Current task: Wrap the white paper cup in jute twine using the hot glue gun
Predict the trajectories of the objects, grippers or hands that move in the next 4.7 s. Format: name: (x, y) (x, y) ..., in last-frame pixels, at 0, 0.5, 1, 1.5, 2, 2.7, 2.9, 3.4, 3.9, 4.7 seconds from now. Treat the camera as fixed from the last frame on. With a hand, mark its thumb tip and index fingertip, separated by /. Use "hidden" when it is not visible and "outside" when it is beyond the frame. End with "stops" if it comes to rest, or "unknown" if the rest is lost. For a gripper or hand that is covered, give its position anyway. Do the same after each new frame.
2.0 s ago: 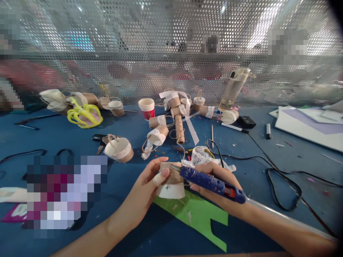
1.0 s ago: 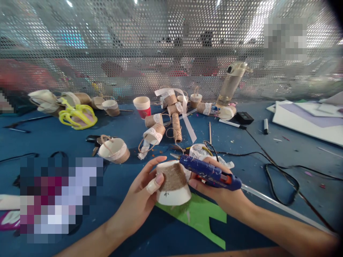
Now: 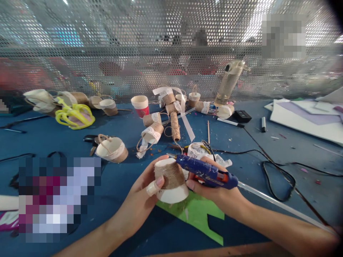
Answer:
twine-wrapped white paper cup: (171, 181) (172, 183) (167, 179) (170, 206) (147, 200) (161, 176) stops
blue hot glue gun: (205, 171) (205, 170) (209, 169) (217, 141) (204, 141) (218, 191) (217, 192) (216, 194) stops
left hand: (162, 175)/(166, 159) (165, 180)/(167, 160) (159, 171)/(165, 158) (167, 184)/(184, 174) (137, 176)/(163, 151) (150, 163)/(155, 149) (150, 163)/(159, 153) (151, 164)/(157, 155) (153, 165)/(158, 156) (153, 169)/(155, 157)
right hand: (186, 183)/(194, 181) (188, 184)/(196, 180) (189, 182)/(199, 176) (193, 149)/(198, 147) (191, 151)/(193, 150) (206, 189)/(217, 190) (205, 189)/(216, 191) (206, 191)/(216, 191) (205, 195)/(217, 192) (208, 191)/(217, 190)

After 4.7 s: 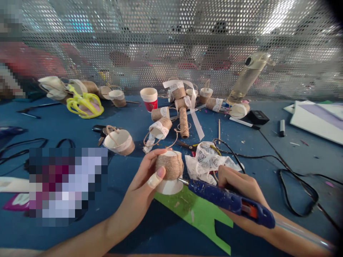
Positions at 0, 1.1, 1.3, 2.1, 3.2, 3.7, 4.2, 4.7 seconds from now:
twine-wrapped white paper cup: (169, 173) (168, 172) (170, 174) (166, 173) (168, 175) (166, 175) (167, 174) (183, 203)
blue hot glue gun: (226, 200) (229, 197) (229, 199) (227, 196) (229, 202) (228, 200) (230, 199) (227, 189)
left hand: (161, 166)/(164, 153) (157, 159)/(164, 146) (159, 160)/(166, 148) (152, 160)/(157, 143) (156, 160)/(163, 145) (155, 160)/(162, 143) (156, 159)/(165, 145) (182, 184)/(188, 168)
right hand: (219, 196)/(230, 197) (220, 194)/(233, 196) (220, 195)/(233, 197) (221, 193)/(232, 196) (220, 201)/(233, 199) (221, 199)/(233, 199) (220, 194)/(234, 198) (207, 194)/(199, 179)

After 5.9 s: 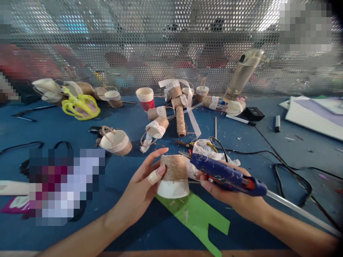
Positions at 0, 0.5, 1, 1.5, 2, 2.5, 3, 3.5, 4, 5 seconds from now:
twine-wrapped white paper cup: (173, 176) (176, 179) (178, 183) (180, 185) (179, 186) (180, 182) (181, 181) (179, 184) (173, 191) (162, 168)
blue hot glue gun: (225, 173) (221, 170) (216, 170) (216, 169) (217, 171) (219, 177) (219, 173) (219, 183) (239, 146) (230, 166)
left hand: (165, 165)/(166, 151) (166, 168)/(168, 151) (166, 173)/(169, 153) (169, 177)/(169, 157) (168, 175)/(173, 158) (172, 171)/(178, 158) (170, 172)/(175, 158) (176, 181)/(182, 159) (167, 176)/(185, 164) (150, 160)/(161, 141)
right hand: (202, 184)/(202, 182) (201, 183)/(200, 178) (198, 184)/(200, 177) (199, 186)/(203, 178) (196, 186)/(204, 176) (198, 188)/(207, 178) (199, 184)/(209, 175) (198, 194)/(210, 178) (206, 158)/(217, 148) (209, 169)/(218, 173)

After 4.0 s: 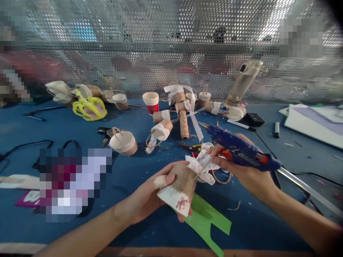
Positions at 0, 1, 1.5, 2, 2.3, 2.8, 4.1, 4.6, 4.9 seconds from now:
twine-wrapped white paper cup: (178, 189) (168, 168) (172, 170) (171, 171) (171, 171) (173, 170) (171, 169) stops
blue hot glue gun: (240, 148) (232, 167) (232, 189) (230, 191) (231, 192) (231, 199) (227, 200) (227, 204) (226, 200)
left hand: (174, 174)/(189, 165) (158, 159)/(167, 143) (162, 160)/(173, 151) (164, 162)/(170, 150) (166, 164)/(169, 149) (169, 167)/(169, 150) (167, 165)/(168, 149) (170, 165)/(169, 149) (166, 162)/(167, 148)
right hand: (210, 159)/(220, 150) (212, 170)/(221, 174) (216, 191)/(230, 189) (217, 191)/(231, 191) (217, 192)/(230, 191) (219, 192)/(228, 192) (222, 182)/(228, 192) (222, 182)/(227, 193) (224, 184)/(228, 192)

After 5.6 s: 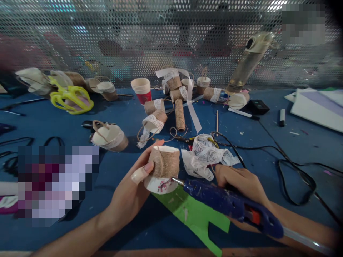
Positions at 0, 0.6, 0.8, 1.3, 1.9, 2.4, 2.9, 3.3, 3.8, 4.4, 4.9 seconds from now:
twine-wrapped white paper cup: (162, 169) (162, 170) (160, 170) (161, 170) (162, 171) (162, 172) (159, 170) (159, 169) (161, 170) (181, 217) (181, 202)
blue hot glue gun: (228, 203) (227, 203) (225, 200) (226, 202) (228, 205) (229, 205) (227, 202) (226, 199) (227, 200) (234, 182) (236, 175)
left hand: (155, 158)/(161, 144) (153, 156)/(160, 145) (151, 155)/(159, 145) (153, 155)/(163, 146) (152, 158)/(165, 148) (149, 157)/(164, 148) (146, 157)/(162, 144) (147, 157)/(162, 148) (149, 155)/(165, 149) (182, 197)/(194, 183) (181, 182)/(190, 174)
right hand: (218, 177)/(227, 191) (220, 181)/(229, 194) (222, 182)/(228, 192) (219, 180)/(228, 193) (219, 182)/(231, 194) (219, 182)/(231, 195) (217, 183)/(228, 193) (220, 185)/(228, 192) (218, 192)/(230, 195) (208, 181)/(220, 185) (207, 187)/(217, 178)

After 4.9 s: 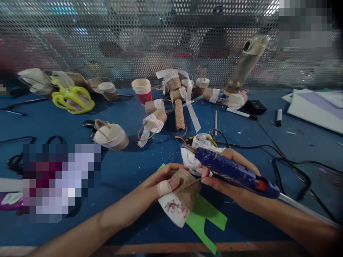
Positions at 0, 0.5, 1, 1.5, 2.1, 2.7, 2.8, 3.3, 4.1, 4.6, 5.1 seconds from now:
twine-wrapped white paper cup: (180, 197) (172, 175) (173, 173) (175, 176) (177, 177) (179, 179) (179, 180) (180, 181) (179, 182) (179, 183) (179, 187)
blue hot glue gun: (233, 171) (233, 181) (232, 175) (229, 169) (223, 168) (223, 170) (223, 171) (223, 172) (217, 174) (217, 174) (218, 178)
left hand: (180, 178)/(189, 171) (169, 165)/(170, 155) (171, 165)/(169, 155) (171, 169)/(171, 157) (171, 174)/(171, 157) (172, 182)/(169, 159) (172, 183)/(169, 160) (172, 183)/(171, 158) (171, 175)/(175, 158) (171, 180)/(173, 159) (172, 179)/(179, 160)
right hand: (205, 183)/(214, 174) (204, 184)/(211, 178) (204, 180)/(212, 179) (202, 176)/(208, 174) (200, 177)/(206, 174) (201, 180)/(208, 177) (201, 180)/(209, 177) (201, 183)/(209, 178) (197, 185)/(204, 179) (198, 184)/(207, 180) (196, 189)/(205, 182)

